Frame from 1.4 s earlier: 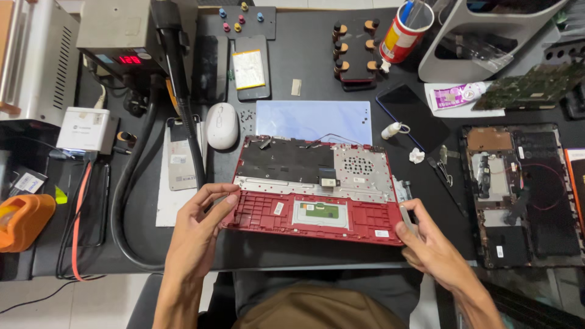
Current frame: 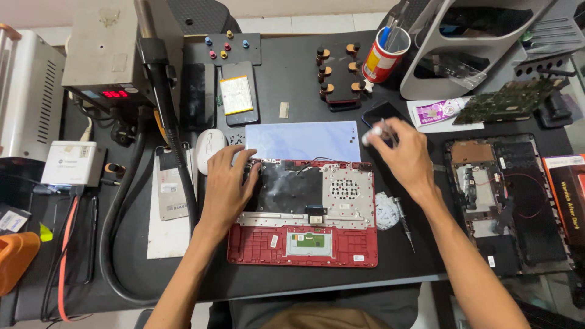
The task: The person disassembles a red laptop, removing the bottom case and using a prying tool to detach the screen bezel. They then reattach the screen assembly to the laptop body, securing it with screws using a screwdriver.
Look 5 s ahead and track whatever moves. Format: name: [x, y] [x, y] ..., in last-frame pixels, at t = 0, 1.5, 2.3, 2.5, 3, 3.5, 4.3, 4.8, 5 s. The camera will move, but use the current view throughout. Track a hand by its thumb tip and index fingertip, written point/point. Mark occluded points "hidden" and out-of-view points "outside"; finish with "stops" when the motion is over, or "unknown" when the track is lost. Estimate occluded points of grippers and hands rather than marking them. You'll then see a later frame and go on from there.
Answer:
red laptop palmrest case: [303, 212] [311, 207] [314, 195] [313, 195] [314, 196] [315, 196] [319, 210] [301, 231] [300, 236]
laptop screen with red lid: hidden hidden hidden hidden hidden hidden [311, 162] [311, 162] [347, 174]
touchpad with green board: [309, 243] [319, 236] [321, 224] [320, 224] [320, 224] [321, 223] [327, 227] [303, 261] [295, 265]
small white glue bottle: [373, 136] [357, 110] stops
metal tweezers: hidden [372, 154] [389, 134] [400, 150] [425, 183] stops
left hand: [257, 168]/[252, 151] [238, 179]/[250, 163] [246, 149]/[255, 134] [267, 175]/[262, 154] [252, 221]/[237, 203] [240, 219]/[239, 209] [205, 231]/[207, 211] [277, 251]/[279, 235] [270, 251]/[269, 233]
right hand: [370, 136]/[378, 129] [370, 156]/[369, 152] [373, 144]/[380, 138] [398, 153]/[396, 150] [395, 196]/[396, 189] [390, 203]/[384, 203] [408, 207]/[387, 211] [402, 224]/[389, 228] [391, 228]/[388, 210]

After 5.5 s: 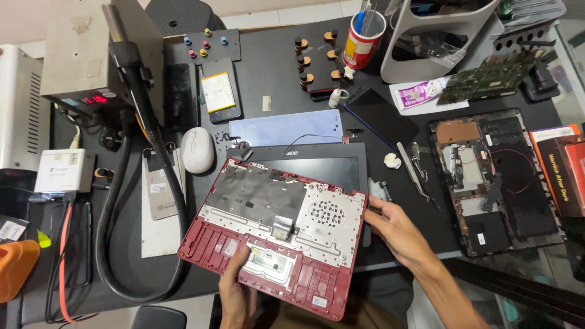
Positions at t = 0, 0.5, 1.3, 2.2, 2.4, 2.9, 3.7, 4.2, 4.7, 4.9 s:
red laptop palmrest case: [277, 236] [301, 235] [354, 218] [297, 196] [300, 198] [297, 189] stops
laptop screen with red lid: [318, 169] [365, 175] [509, 197] [488, 193] [475, 178] stops
touchpad with green board: [270, 267] [280, 277] [336, 251] [281, 217] [282, 217] [275, 204] stops
precision screwdriver: [385, 189] [385, 189] [385, 189] [385, 189] [385, 189] [361, 174] [253, 179] [250, 182] [250, 185] [255, 187]
left hand: [242, 252]/[246, 234] [253, 252]/[261, 236] [329, 232]/[328, 216] [274, 190]/[277, 179] [275, 191]/[281, 184] [278, 199]/[281, 188] [277, 198]/[282, 190] stops
right hand: [360, 210]/[347, 199] [410, 230]/[404, 216] [512, 272]/[516, 249] [502, 263]/[506, 286] [455, 227]/[459, 230] [371, 194]/[384, 195] [293, 196]/[301, 177] [283, 199]/[291, 178] [283, 201]/[291, 178] [286, 191]/[308, 188]

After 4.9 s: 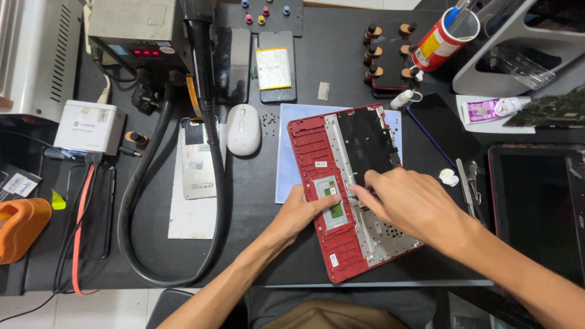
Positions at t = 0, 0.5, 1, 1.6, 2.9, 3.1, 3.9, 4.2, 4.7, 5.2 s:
red laptop palmrest case: [355, 192] [355, 192] [355, 193] [356, 195] [358, 194] [357, 195] [358, 194] [359, 195] [384, 208] [431, 201]
touchpad with green board: [331, 202] [331, 203] [331, 204] [332, 204] [333, 200] [332, 201] [330, 204] [334, 205] [353, 216] [421, 216]
precision screwdriver: [364, 195] [358, 197] [354, 196] [358, 202] [268, 122] [268, 122] [385, 182] [440, 224] [456, 234] hidden
left hand: [337, 198]/[340, 192] [336, 199]/[340, 191] [336, 200]/[340, 194] [335, 199]/[340, 191] [330, 197]/[338, 194] [330, 198]/[338, 195] [331, 199]/[337, 189] [336, 203]/[338, 193] [351, 212]/[354, 199] [389, 199]/[405, 201]
right hand: [358, 194]/[382, 196] [357, 216]/[352, 170] [348, 202]/[361, 183] [359, 217]/[349, 171] [279, 117]/[267, 115] [273, 119]/[271, 118] [364, 187]/[377, 177] [419, 221]/[429, 208] [433, 233]/[428, 228] [500, 245]/[493, 220]

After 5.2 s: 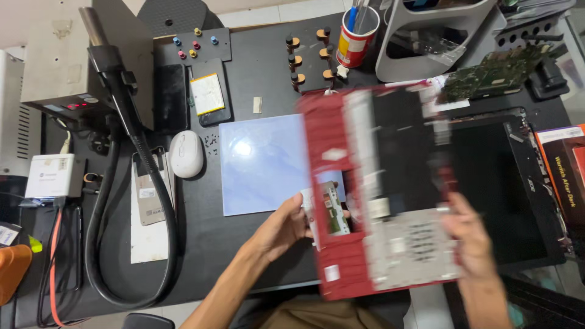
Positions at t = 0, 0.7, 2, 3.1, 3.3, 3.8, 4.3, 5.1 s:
red laptop palmrest case: [379, 190] [529, 150] [436, 199] [413, 206] [446, 201] [474, 196] [473, 202] [506, 189]
laptop screen with red lid: [507, 192] [507, 192] [507, 192] [512, 198] [518, 201] [539, 215] [538, 209] [450, 188]
touchpad with green board: [333, 207] [384, 125] [393, 118] stops
precision screwdriver: hidden hidden hidden [584, 302] outside outside outside [485, 305]
left hand: [301, 195]/[331, 194] [374, 131]/[375, 118] [377, 162]/[404, 159] [355, 167]/[378, 165] [399, 165]/[419, 166] [451, 157]/[466, 165] [467, 178]/[444, 157] [395, 179]/[413, 168]
right hand: [448, 223]/[441, 199] [575, 226]/[565, 200] [560, 278]/[548, 273] [583, 280]/[573, 285] outside outside outside/[563, 290] [482, 282]/[483, 274]

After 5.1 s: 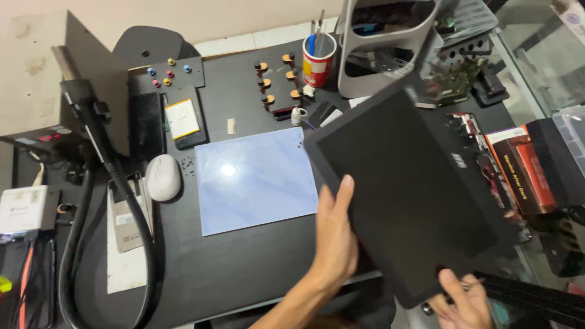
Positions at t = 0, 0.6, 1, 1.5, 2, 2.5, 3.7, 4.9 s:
laptop screen with red lid: [407, 187] [209, 158] [194, 228] [230, 222] [229, 216] [222, 213] [226, 219] [230, 222]
precision screwdriver: [448, 297] [363, 212] [346, 188] stops
long black prying tool: hidden hidden hidden hidden hidden [408, 170] [408, 186] [403, 226]
left hand: [337, 179]/[357, 169] [158, 164]/[150, 149] [209, 242]/[235, 206] [255, 242]/[269, 208] [253, 227]/[268, 186] [294, 206]/[294, 173] [292, 209]/[298, 185] [308, 211]/[302, 197]
right hand: [445, 275]/[445, 268] [360, 223]/[354, 194] [340, 192]/[345, 179] [366, 188]/[364, 179] [386, 197]/[389, 185] [400, 177]/[392, 171] [398, 198]/[384, 176] [359, 216]/[379, 209]

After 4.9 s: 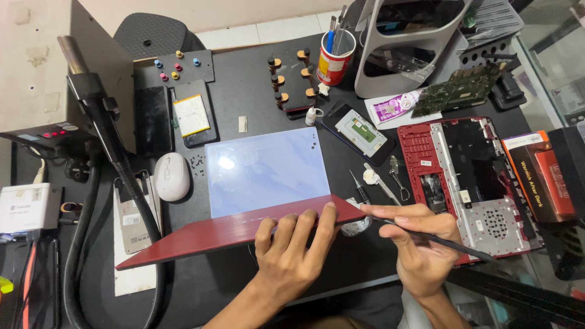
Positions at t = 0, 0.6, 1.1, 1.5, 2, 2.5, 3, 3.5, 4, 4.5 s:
laptop screen with red lid: [245, 228] [244, 229] [245, 225] [246, 222] [242, 217] [247, 218] [245, 227] [247, 228] [246, 228] [233, 230]
long black prying tool: [434, 239] [432, 206] [441, 231] [439, 206] [447, 190] [443, 194] [420, 232] [376, 188] [325, 197] [317, 192]
left hand: [331, 220]/[326, 207] [333, 221]/[326, 211] [329, 216]/[328, 209] [324, 212]/[326, 198] [269, 219]/[258, 206] [268, 216]/[261, 208] [285, 224]/[267, 218] [287, 227]/[271, 222] [281, 231]/[271, 221] [235, 244]/[212, 241]
right hand: [387, 227]/[407, 219] [388, 215]/[403, 206] [387, 220]/[402, 212] [384, 208]/[396, 201] [401, 192]/[408, 184] [400, 196]/[406, 185] [359, 219]/[359, 210] [339, 218]/[338, 202] [300, 231]/[296, 215] [290, 230]/[287, 214]

